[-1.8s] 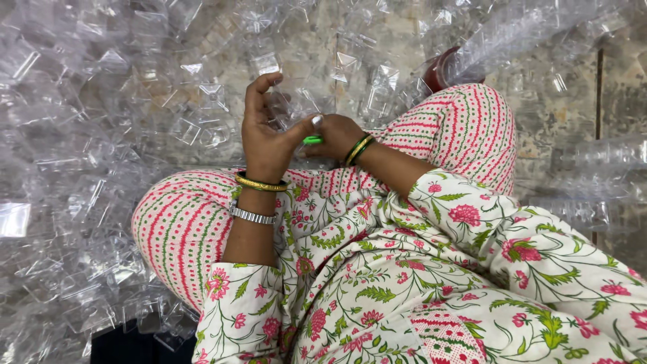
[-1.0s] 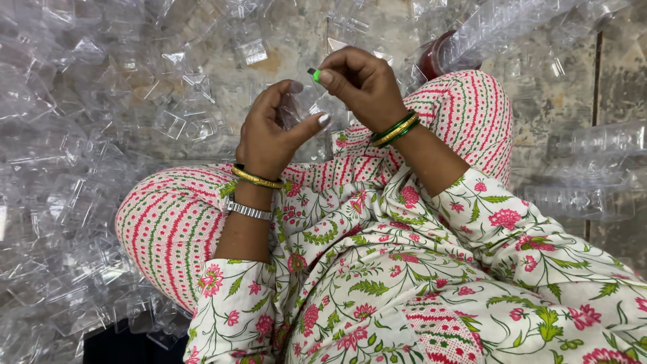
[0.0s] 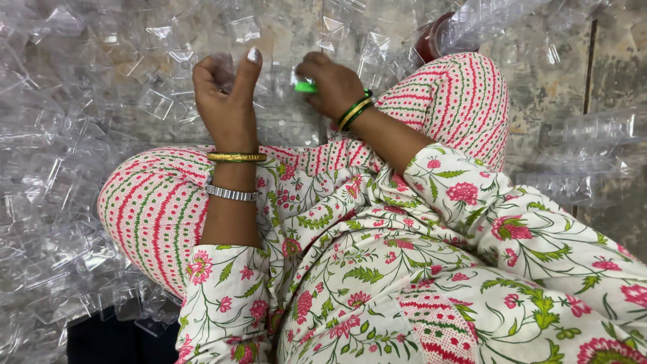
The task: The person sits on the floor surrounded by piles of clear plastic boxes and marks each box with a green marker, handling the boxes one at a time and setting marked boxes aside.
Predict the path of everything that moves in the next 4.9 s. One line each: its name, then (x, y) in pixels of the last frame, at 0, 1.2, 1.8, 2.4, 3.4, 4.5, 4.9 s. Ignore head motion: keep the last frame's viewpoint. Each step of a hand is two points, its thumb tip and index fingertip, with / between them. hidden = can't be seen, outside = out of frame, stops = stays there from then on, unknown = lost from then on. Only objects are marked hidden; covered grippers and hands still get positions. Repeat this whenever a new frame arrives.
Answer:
green marker-like cutter: (305, 88) (359, 32) (364, 68) (327, 74) hidden (343, 51) (399, 34)
stack of clear plastic boxes: (243, 77) (313, 99) (307, 101) (298, 112) (300, 86) (296, 75) (287, 68)
left hand: (252, 56)/(230, 59) (323, 116)/(297, 76) (290, 88)/(297, 82) (271, 78)/(285, 92) (312, 103)/(278, 72) (315, 101)/(265, 53) (310, 94)/(247, 55)
right hand: (300, 95)/(296, 68) (337, 34)/(339, 55) (345, 42)/(329, 65) (331, 70)/(329, 84) (350, 24)/(346, 45) (343, 60)/(335, 40) (369, 0)/(369, 6)

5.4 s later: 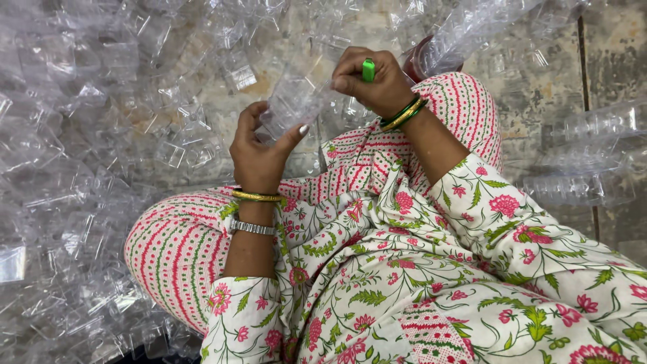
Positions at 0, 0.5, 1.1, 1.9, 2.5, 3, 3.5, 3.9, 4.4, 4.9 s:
green marker-like cutter: (368, 71) (369, 78) (366, 83) (363, 94) (392, 83) (343, 114) (344, 118) (361, 111) (358, 115) (347, 124)
stack of clear plastic boxes: (296, 99) (297, 99) (305, 107) (310, 119) (316, 111) (222, 93) (289, 110) (300, 75) (305, 85) (273, 94)
left hand: (302, 128)/(264, 106) (304, 130)/(268, 102) (282, 135)/(281, 114) (270, 122)/(302, 108) (277, 125)/(316, 127) (212, 108)/(206, 90) (258, 115)/(262, 89) (304, 139)/(302, 123) (301, 136)/(303, 131) (287, 125)/(281, 98)
right hand: (335, 84)/(336, 82) (341, 84)/(327, 40) (352, 77)/(329, 34) (330, 94)/(325, 54) (352, 72)/(365, 30) (319, 141)/(318, 95) (311, 146)/(311, 76) (324, 121)/(327, 57) (324, 117)/(324, 57) (315, 125)/(309, 78)

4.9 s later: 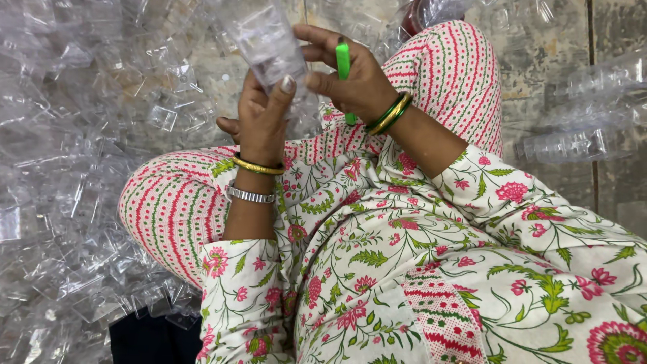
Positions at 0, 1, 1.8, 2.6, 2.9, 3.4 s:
green marker-like cutter: (345, 77) (337, 94) (332, 101) (345, 76) (357, 63) (390, 70)
stack of clear plastic boxes: (266, 45) (264, 37) (290, 44) (235, 38) (295, 56) (335, 64)
left hand: (282, 80)/(275, 53) (294, 89)/(271, 54) (313, 95)/(271, 56) (268, 81)/(248, 51) (310, 103)/(280, 47) (330, 122)/(294, 52)
right hand: (311, 77)/(303, 28) (310, 87)/(309, 94) (307, 100)/(313, 104) (315, 74)/(312, 64) (322, 65)/(311, 31) (358, 76)/(340, 22)

